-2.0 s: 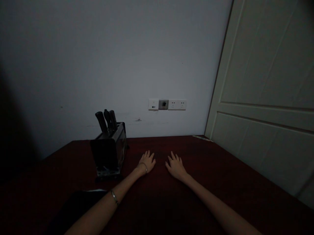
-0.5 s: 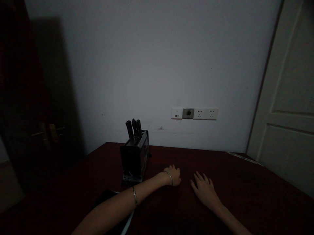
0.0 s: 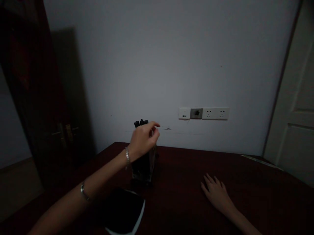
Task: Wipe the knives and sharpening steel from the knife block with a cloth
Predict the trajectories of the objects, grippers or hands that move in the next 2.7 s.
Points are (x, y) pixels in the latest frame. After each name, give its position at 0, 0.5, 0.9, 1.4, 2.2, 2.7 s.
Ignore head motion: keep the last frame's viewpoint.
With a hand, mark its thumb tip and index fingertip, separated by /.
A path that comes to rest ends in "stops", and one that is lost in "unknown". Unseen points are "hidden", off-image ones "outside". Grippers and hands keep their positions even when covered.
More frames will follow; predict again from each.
black-handled steel cleaver: (137, 125) (137, 125) (137, 125) (138, 131) stops
left hand: (158, 130)/(161, 128) (134, 127)/(131, 117) (139, 134)/(140, 128) (142, 129)/(141, 127) (143, 126)/(143, 126) (144, 127)/(144, 126)

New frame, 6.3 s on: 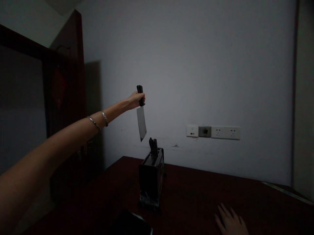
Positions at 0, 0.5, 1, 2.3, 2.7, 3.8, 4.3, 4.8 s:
black-handled steel cleaver: (141, 114) (144, 109) (148, 105) (210, 190) (204, 190) (209, 202) (217, 206) (217, 205)
right hand: (224, 228)/(216, 216) (222, 225)/(216, 215) (220, 207)/(217, 202) (212, 178)/(210, 195) (212, 184)/(216, 204) (215, 199)/(218, 219) (222, 203)/(223, 222) (225, 203)/(225, 218)

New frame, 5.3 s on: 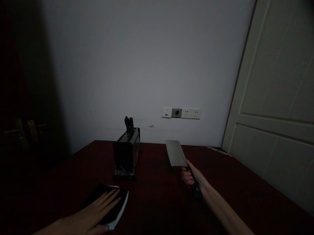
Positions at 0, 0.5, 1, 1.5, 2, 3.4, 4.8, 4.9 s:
black-handled steel cleaver: (180, 160) (179, 165) (179, 170) (182, 174) (185, 172) (188, 171) (188, 173) (187, 173)
black and white cloth: (106, 206) (115, 199) (162, 146) (170, 153) (178, 158) (181, 159) (180, 162) (180, 161)
left hand: (105, 228)/(120, 199) (114, 205)/(124, 195) (162, 136)/(165, 137) (183, 155)/(180, 147) (186, 166)/(183, 155) (190, 168)/(186, 156) (190, 170)/(185, 157) (189, 167)/(183, 155)
right hand: (186, 162)/(186, 170) (184, 165)/(185, 175) (185, 171)/(184, 180) (185, 169)/(184, 180) (187, 170)/(186, 178) (188, 166)/(189, 177) (187, 169)/(188, 179) (186, 169)/(188, 180)

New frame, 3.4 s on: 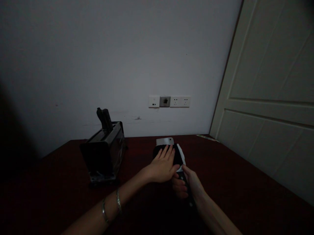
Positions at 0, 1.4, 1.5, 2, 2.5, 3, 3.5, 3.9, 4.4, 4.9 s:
black-handled steel cleaver: (177, 168) (177, 172) (175, 172) (168, 178) (175, 173) (168, 174) (175, 172) (169, 151) (174, 164) (173, 164)
black and white cloth: (168, 157) (168, 163) (167, 161) (160, 155) (167, 166) (159, 147) (166, 160) (168, 170) (142, 193) (140, 217)
left hand: (179, 166)/(175, 150) (179, 167)/(174, 152) (178, 164)/(172, 150) (169, 155)/(164, 145) (179, 170)/(175, 155) (169, 150)/(165, 138) (176, 169)/(175, 149) (174, 176)/(180, 162) (148, 166)/(155, 167) (149, 197)/(156, 178)
right hand: (177, 163)/(178, 177) (176, 166)/(177, 180) (175, 166)/(177, 180) (169, 170)/(172, 188) (177, 168)/(177, 181) (172, 168)/(174, 186) (178, 166)/(178, 182) (177, 165)/(178, 180) (178, 163)/(180, 177) (178, 163)/(179, 177)

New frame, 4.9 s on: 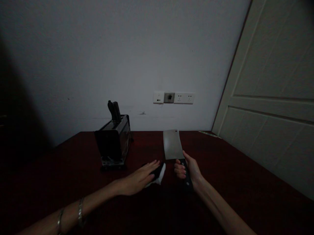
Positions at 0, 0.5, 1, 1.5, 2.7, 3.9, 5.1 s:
black-handled steel cleaver: (176, 153) (176, 153) (173, 153) (175, 152) (169, 152) (164, 151) (156, 145)
black and white cloth: (153, 174) (154, 191) (154, 207) (154, 207) (154, 207) (154, 207) (158, 182)
left hand: (155, 176)/(160, 163) (158, 197)/(166, 183) (161, 188)/(166, 185) (172, 180)/(174, 189) (165, 162)/(170, 165) (161, 148)/(164, 164) (150, 147)/(148, 161)
right hand: (180, 152)/(181, 163) (181, 152)/(180, 163) (179, 151)/(176, 161) (179, 150)/(177, 160) (171, 149)/(166, 159) unknown

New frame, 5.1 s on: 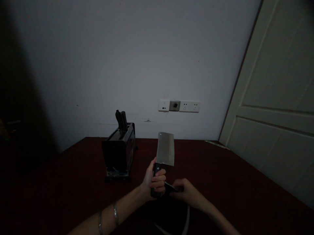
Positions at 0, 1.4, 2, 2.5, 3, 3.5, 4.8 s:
black-handled steel cleaver: (163, 158) (162, 164) (160, 166) stops
black and white cloth: (173, 210) (189, 168) (165, 147) (161, 150) (158, 160) (166, 142) (167, 156)
left hand: (157, 159)/(155, 176) (156, 164)/(152, 182) (155, 167)/(152, 185) (155, 168)/(152, 186) stops
right hand: (172, 196)/(173, 197) (192, 157)/(192, 158) (171, 151)/(165, 143) (165, 156)/(157, 150) (170, 173)/(156, 164) (171, 149)/(163, 142) (174, 167)/(166, 158)

